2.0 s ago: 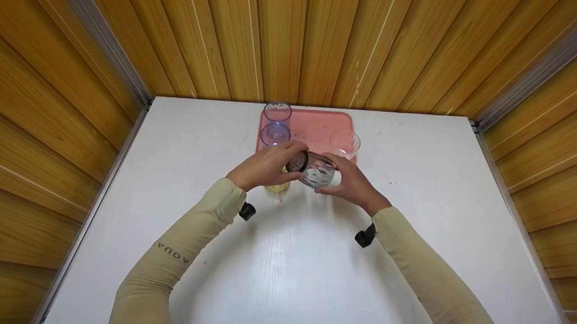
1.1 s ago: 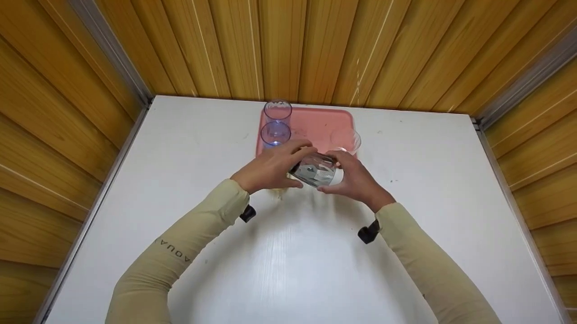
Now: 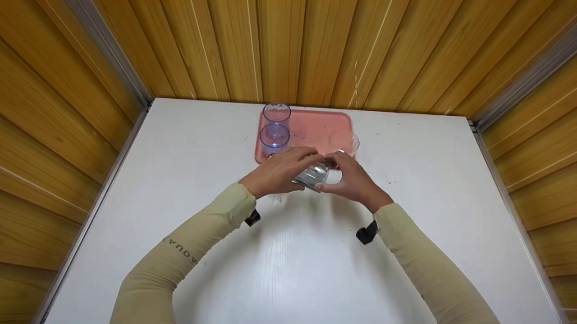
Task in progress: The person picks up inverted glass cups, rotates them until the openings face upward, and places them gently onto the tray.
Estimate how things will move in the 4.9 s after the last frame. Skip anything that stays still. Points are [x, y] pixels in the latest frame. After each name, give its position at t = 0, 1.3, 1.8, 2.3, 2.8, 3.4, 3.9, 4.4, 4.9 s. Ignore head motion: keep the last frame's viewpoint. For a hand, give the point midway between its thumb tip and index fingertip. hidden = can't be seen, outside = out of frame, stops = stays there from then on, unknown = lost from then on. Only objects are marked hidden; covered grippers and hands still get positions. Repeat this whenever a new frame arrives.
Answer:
smoky gray glass cup: [311, 173] [310, 171] [309, 171] [309, 171] [309, 170] [309, 168] [313, 163] [319, 157] [322, 150]
left hand: [320, 177] [319, 174] [320, 173] [320, 173] [321, 172] [318, 171] [313, 169] [307, 169] [301, 168]
right hand: [323, 176] [323, 165] [322, 163] [322, 164] [322, 163] [323, 163] [327, 160] [331, 155] [336, 149]

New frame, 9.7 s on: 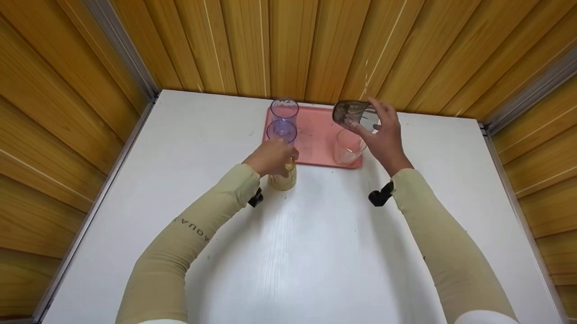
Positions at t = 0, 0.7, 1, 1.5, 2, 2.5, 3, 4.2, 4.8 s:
right hand: [364, 113] [365, 113] [366, 111] [365, 109] [362, 107] [359, 106] [357, 108] stops

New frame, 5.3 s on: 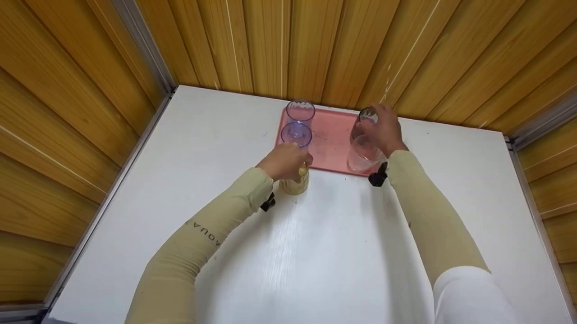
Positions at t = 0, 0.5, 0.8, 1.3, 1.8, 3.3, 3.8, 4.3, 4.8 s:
yellow glass cup: [295, 179] [295, 179] [295, 179] [295, 179] [295, 179] [301, 177] [303, 176] [307, 175] [310, 173]
left hand: [310, 176] [309, 176] [309, 176] [309, 176] [310, 176] [312, 176] [314, 174] [318, 171] [319, 169]
right hand: [370, 116] [368, 118] [368, 119] [370, 116] [372, 118] [360, 131] [361, 134] [357, 137] [354, 144]

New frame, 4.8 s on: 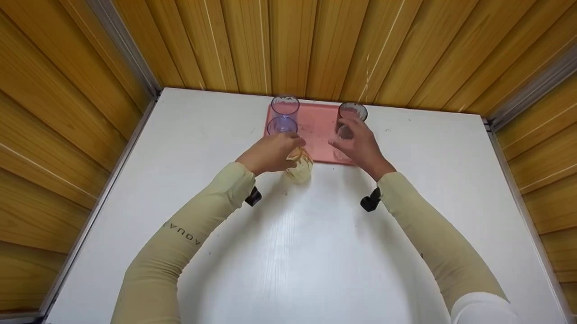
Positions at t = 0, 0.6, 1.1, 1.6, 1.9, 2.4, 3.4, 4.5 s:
yellow glass cup: [298, 165] [300, 160] [304, 156] [309, 154] [311, 153] [313, 152] [314, 157] [314, 161]
left hand: [305, 160] [306, 159] [308, 156] [310, 155] [311, 154] [314, 153] [316, 162] [322, 166]
right hand: [338, 134] [329, 143] [322, 151] [317, 158] [317, 158] [319, 159] stops

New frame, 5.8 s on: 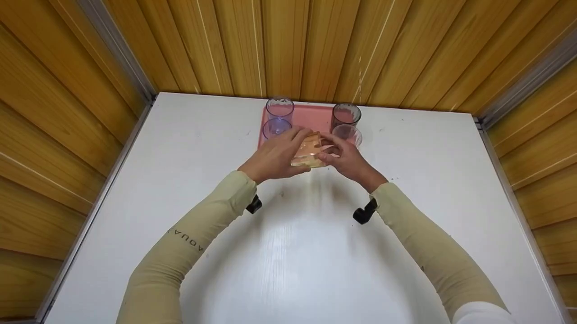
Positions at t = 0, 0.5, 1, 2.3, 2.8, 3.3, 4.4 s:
left hand: [318, 154] [322, 155] [326, 154] [322, 142] [325, 137] [328, 140] [330, 154]
right hand: [321, 146] [322, 146] [318, 148] [321, 148] [313, 153] [315, 154] [316, 157]

